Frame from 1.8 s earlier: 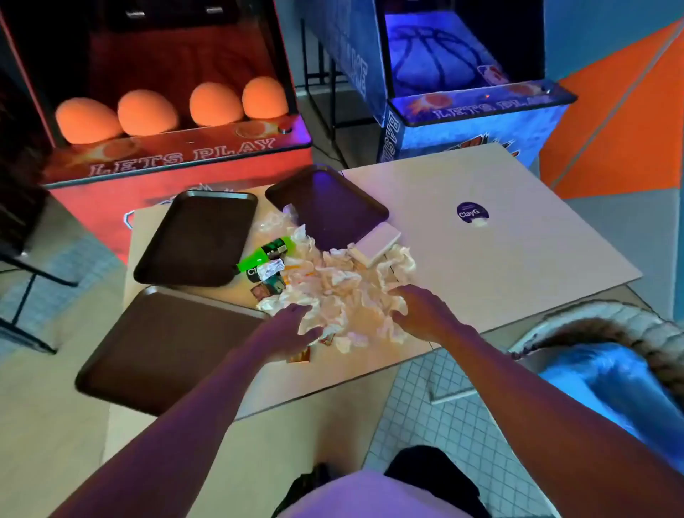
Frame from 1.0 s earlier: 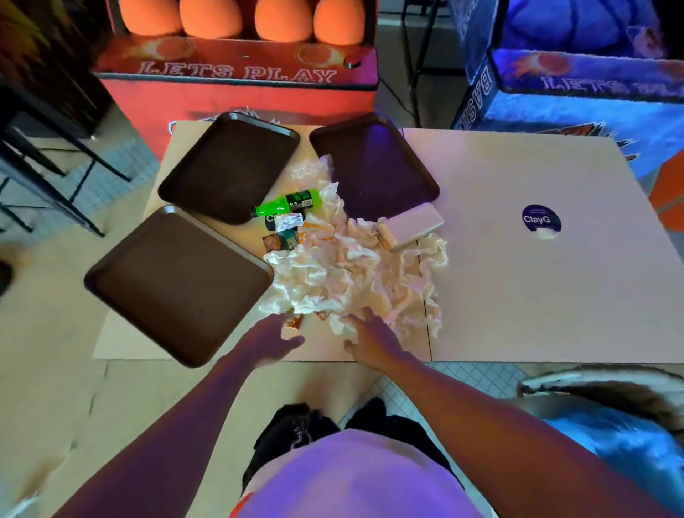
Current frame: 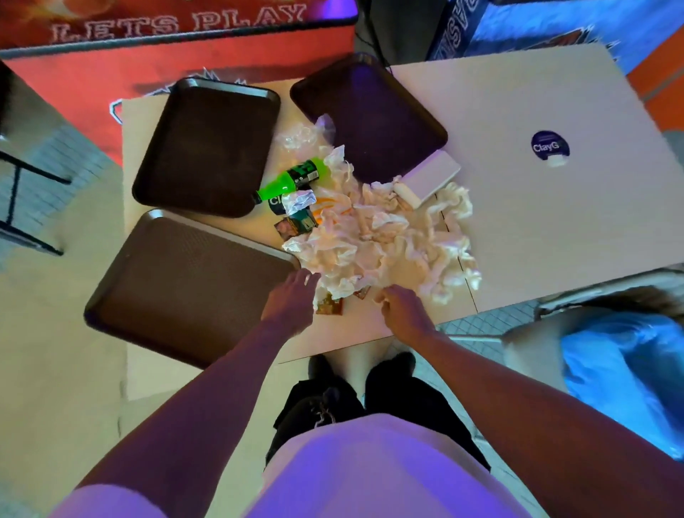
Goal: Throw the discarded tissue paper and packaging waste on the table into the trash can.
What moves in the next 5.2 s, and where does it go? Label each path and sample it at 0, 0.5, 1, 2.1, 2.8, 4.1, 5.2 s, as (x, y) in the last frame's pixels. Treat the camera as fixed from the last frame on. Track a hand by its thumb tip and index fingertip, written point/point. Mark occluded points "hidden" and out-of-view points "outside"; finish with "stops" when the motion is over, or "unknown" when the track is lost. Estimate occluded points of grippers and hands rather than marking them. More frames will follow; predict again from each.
small crumpled tissue: (317, 290) (317, 290) (306, 273) (299, 280) (387, 251) outside hidden
crumpled white tissue: (342, 285) (342, 285) (349, 284) (350, 288) (444, 272) outside hidden
left hand: (309, 307)/(317, 272) (309, 293)/(329, 263) (301, 287)/(312, 279) (307, 286)/(304, 273) (381, 257)/(385, 248) outside (648, 298)/(640, 279)
right hand: (390, 308)/(378, 302) (373, 310)/(377, 285) (344, 291)/(354, 268) (353, 292)/(357, 280) (453, 276)/(451, 266) outside outside

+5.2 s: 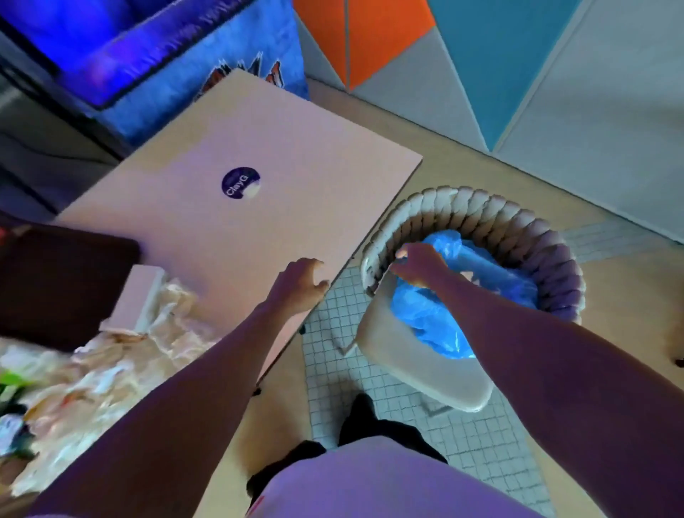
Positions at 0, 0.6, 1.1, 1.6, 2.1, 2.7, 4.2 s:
large crumpled white tissue: (72, 461) (72, 461) (72, 461) (72, 461) (72, 461) (72, 461) (88, 457)
left hand: (327, 282)/(321, 264) (133, 431)/(126, 415) outside/(59, 504) outside/(54, 511) (107, 475)/(108, 462) (147, 477)/(144, 468) (39, 501)/(41, 483)
right hand: (393, 267)/(399, 259) (199, 368)/(200, 350) (185, 430)/(173, 410) (182, 427)/(186, 425) (190, 391)/(183, 369) (204, 389)/(202, 386) (161, 406)/(153, 395)

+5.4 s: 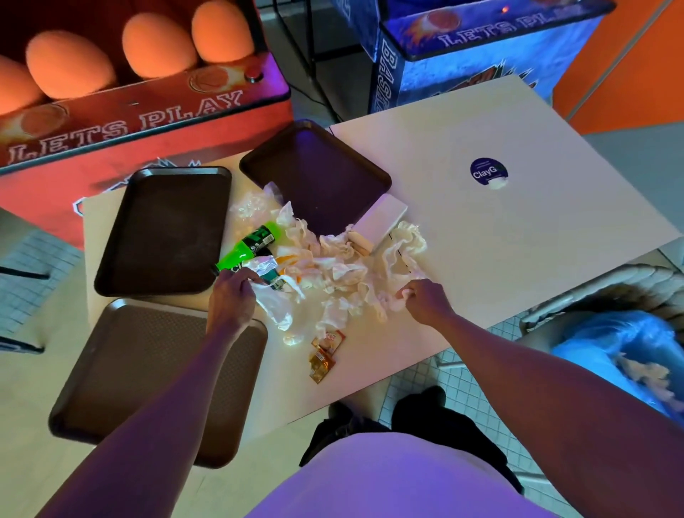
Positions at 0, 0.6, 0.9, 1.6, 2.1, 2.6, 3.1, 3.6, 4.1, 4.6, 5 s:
large crumpled white tissue: (271, 302) (278, 305) (284, 315) (292, 332) (279, 331) (287, 299) (337, 281) (507, 290) (677, 326) outside outside
twisted white tissue: (336, 313) (336, 313) (336, 313) (329, 314) (325, 300) (394, 279) (437, 296) (586, 320) outside outside outside
left hand: (244, 285)/(258, 279) (263, 303)/(265, 293) (264, 315)/(279, 307) (281, 335)/(276, 326) (269, 330)/(267, 315) (277, 288)/(284, 277) (338, 270)/(346, 261) (522, 271)/(535, 265) outside outside outside
right hand: (414, 296)/(399, 300) (413, 302)/(402, 295) (415, 311)/(399, 306) (347, 322)/(333, 313) (340, 303)/(328, 289) (398, 286)/(389, 280) (453, 296)/(438, 290) (605, 312)/(585, 320) outside outside outside

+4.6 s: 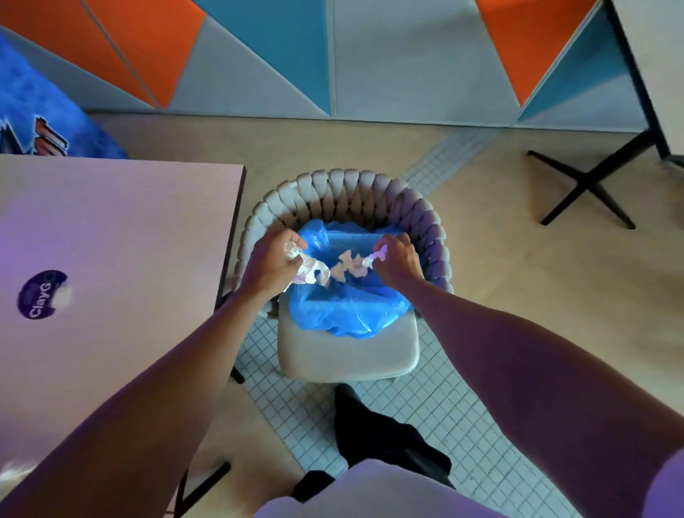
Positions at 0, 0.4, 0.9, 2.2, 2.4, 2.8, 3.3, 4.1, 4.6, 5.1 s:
large crumpled white tissue: (309, 268) (333, 254) (341, 263) hidden hidden hidden hidden hidden hidden hidden
twisted white tissue: (374, 256) (372, 251) (360, 253) hidden hidden hidden hidden hidden hidden hidden
left hand: (293, 260)/(304, 248) (325, 243)/(326, 230) (331, 245)/(319, 230) outside outside outside outside outside outside outside
right hand: (378, 263)/(377, 252) (375, 254)/(378, 240) (368, 258)/(380, 243) (130, 509)/(126, 476) outside outside outside outside outside outside

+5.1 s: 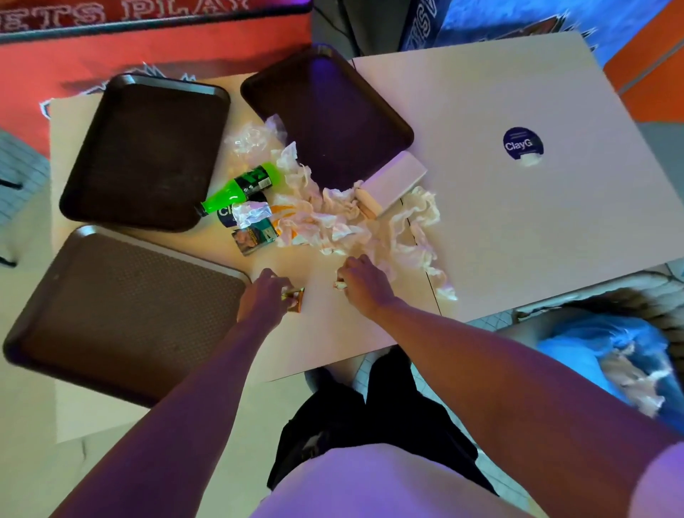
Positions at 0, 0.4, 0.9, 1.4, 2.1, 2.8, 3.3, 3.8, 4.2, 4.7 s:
gold sauce sachet: (293, 298) (290, 299) (366, 276) (577, 310) outside outside hidden hidden hidden hidden
white and orange sauce sachet: (341, 282) (348, 284) (419, 269) (603, 329) outside hidden hidden hidden hidden hidden
left hand: (294, 302)/(290, 290) (293, 304)/(290, 291) (376, 282)/(371, 268) (585, 319)/(588, 306) outside outside (605, 299)/(598, 281) (435, 241)/(421, 218) (325, 232)/(311, 213) (291, 239)/(277, 224)
right hand: (353, 289)/(344, 281) (360, 295)/(349, 284) (431, 289)/(427, 276) (617, 345)/(620, 336) outside outside outside (517, 246)/(525, 234) (424, 218)/(433, 203) (406, 204)/(393, 171)

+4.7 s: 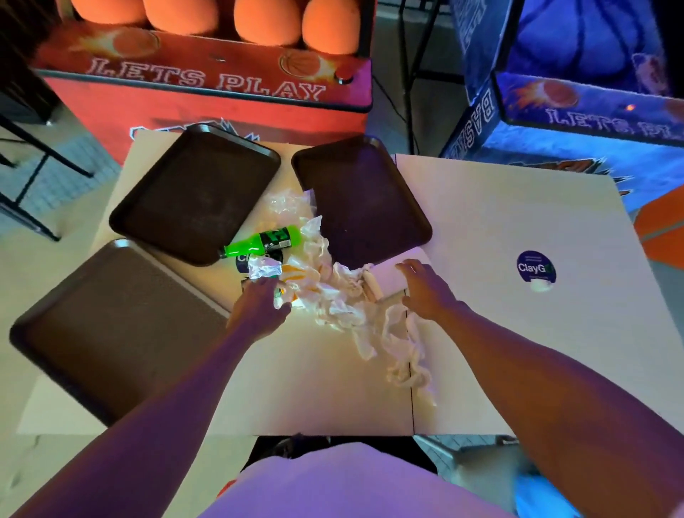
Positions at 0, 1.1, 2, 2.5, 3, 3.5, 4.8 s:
small white box: (397, 274) (400, 275) (401, 337) (413, 353) (459, 398) outside outside
green cigarette pack: (260, 290) (260, 290) (265, 289) (266, 291) (362, 298) (495, 419) outside
left hand: (289, 305)/(282, 287) (287, 312)/(276, 296) (260, 305)/(246, 276) (256, 312)/(246, 281) (357, 331)/(352, 293) (522, 486)/(522, 445) outside
right hand: (405, 299)/(400, 266) (415, 302)/(404, 265) (397, 374)/(405, 328) (405, 394)/(419, 349) (453, 446)/(477, 404) outside outside

